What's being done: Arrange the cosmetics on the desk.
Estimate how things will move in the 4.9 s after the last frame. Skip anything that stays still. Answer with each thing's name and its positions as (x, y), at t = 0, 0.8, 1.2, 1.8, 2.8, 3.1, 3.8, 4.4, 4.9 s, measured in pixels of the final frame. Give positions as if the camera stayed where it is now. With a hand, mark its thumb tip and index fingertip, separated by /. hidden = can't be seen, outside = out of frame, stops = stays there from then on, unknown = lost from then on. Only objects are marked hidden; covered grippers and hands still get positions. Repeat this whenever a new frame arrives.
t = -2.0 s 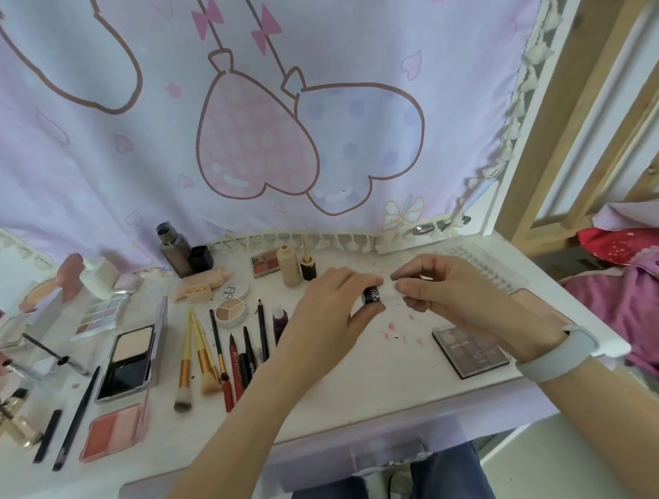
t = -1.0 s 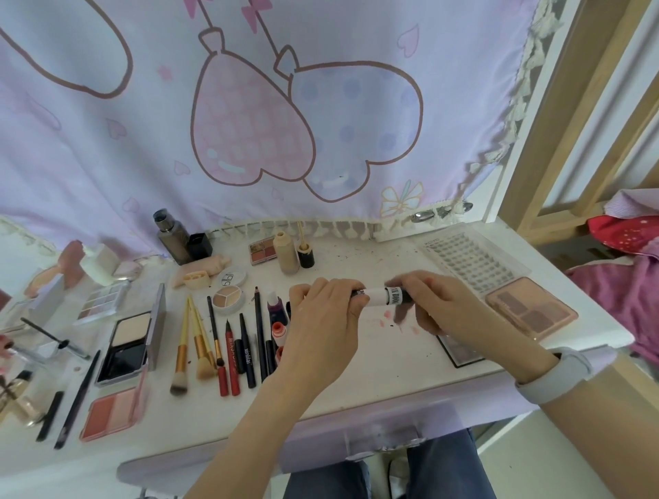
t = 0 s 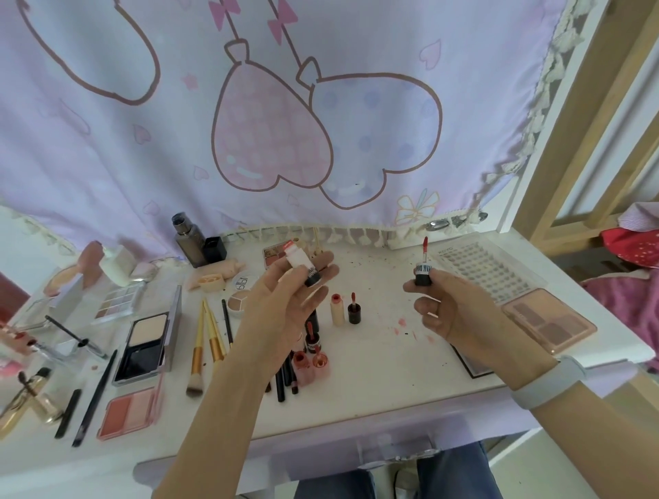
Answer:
white lip gloss tube: (301, 262) (346, 323) (343, 332) hidden (344, 332) stops
black lip gloss applicator cap: (422, 273) (372, 332) (362, 333) stops
black nine-pan eyeshadow palette: (474, 363) (474, 363) (474, 363) (474, 363) (494, 345) (496, 312) (458, 334) (464, 328) (416, 214)
left hand: (304, 264)/(316, 250) (355, 315)/(354, 303) (348, 316)/(346, 306) (352, 315)/(352, 297) (435, 357)/(430, 329) (463, 365)/(432, 305) (410, 292)/(440, 305) (429, 291)/(450, 309) (390, 179)/(410, 210)
right hand: (424, 269)/(414, 275) (369, 331)/(370, 323) (360, 331)/(359, 323) (411, 326)/(408, 313) (457, 367)/(449, 319) (453, 375)/(451, 289) (460, 348)/(441, 322) (462, 341)/(443, 319) (414, 227)/(402, 212)

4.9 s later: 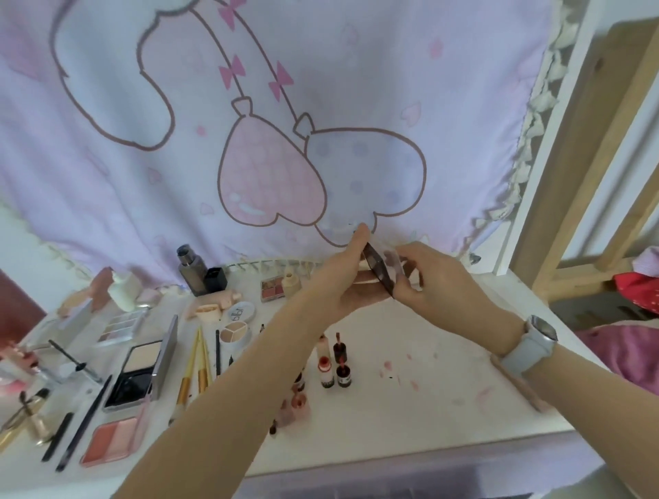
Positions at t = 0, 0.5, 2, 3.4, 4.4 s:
black nine-pan eyeshadow palette: (379, 268) (325, 268) (314, 330) stops
pink four-pan contour palette: (520, 385) (520, 385) (520, 385) (453, 383) (430, 366)
left hand: (371, 226)/(390, 255) (310, 244)/(322, 267) (316, 275)/(318, 264) (426, 343)/(428, 331) (460, 378)/(417, 331)
right hand: (394, 272)/(384, 256) (379, 255)/(371, 260) (411, 299)/(408, 309) (465, 374)/(451, 338) (444, 373)/(440, 352)

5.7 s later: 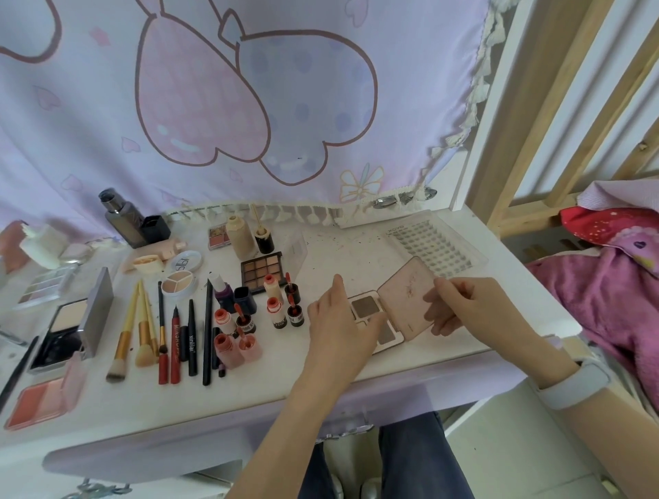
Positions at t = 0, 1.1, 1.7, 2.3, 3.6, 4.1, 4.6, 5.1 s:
pink four-pan contour palette: (383, 314) (334, 258) stops
false eyelash tray: (430, 247) (430, 247) (421, 249) (455, 253) (449, 259) (430, 312) (428, 310) (418, 306)
clear eyelash tray lid: (430, 247) (430, 247) (421, 250) (464, 253) (464, 257) (441, 313) (441, 309) (432, 305)
left hand: (385, 309)/(336, 270) (365, 330)/(358, 314) (365, 328)/(359, 310) (432, 246)/(430, 220) (473, 307)/(414, 236) (438, 351)/(418, 282) (431, 352)/(417, 280) (422, 345)/(397, 283)
right hand: (433, 280)/(425, 302) (374, 226)/(368, 242) (408, 270)/(429, 234) (438, 306)/(452, 241) (470, 284)/(456, 240) (453, 336)/(429, 326) (447, 323)/(440, 328) (441, 328)/(437, 326)

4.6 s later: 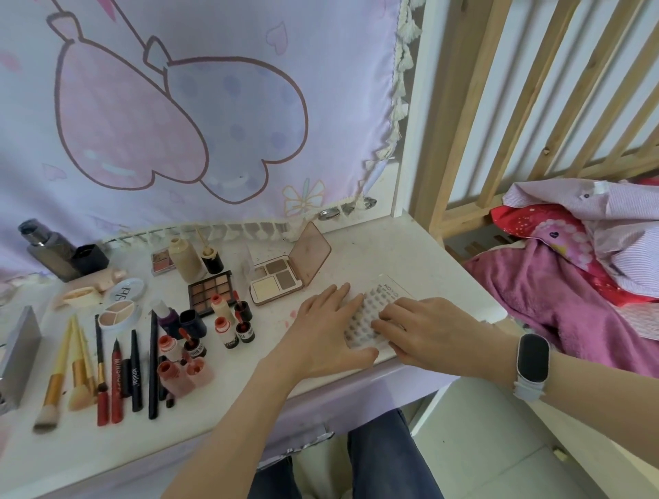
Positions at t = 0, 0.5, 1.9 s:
false eyelash tray: (372, 312) (364, 309) (387, 277)
clear eyelash tray lid: (374, 309) (368, 304) (355, 210)
left hand: (376, 351)/(363, 285) (370, 346)/(345, 290) (357, 307)/(349, 304)
right hand: (390, 321)/(387, 327) (388, 328)/(384, 326) (397, 192)/(390, 196)

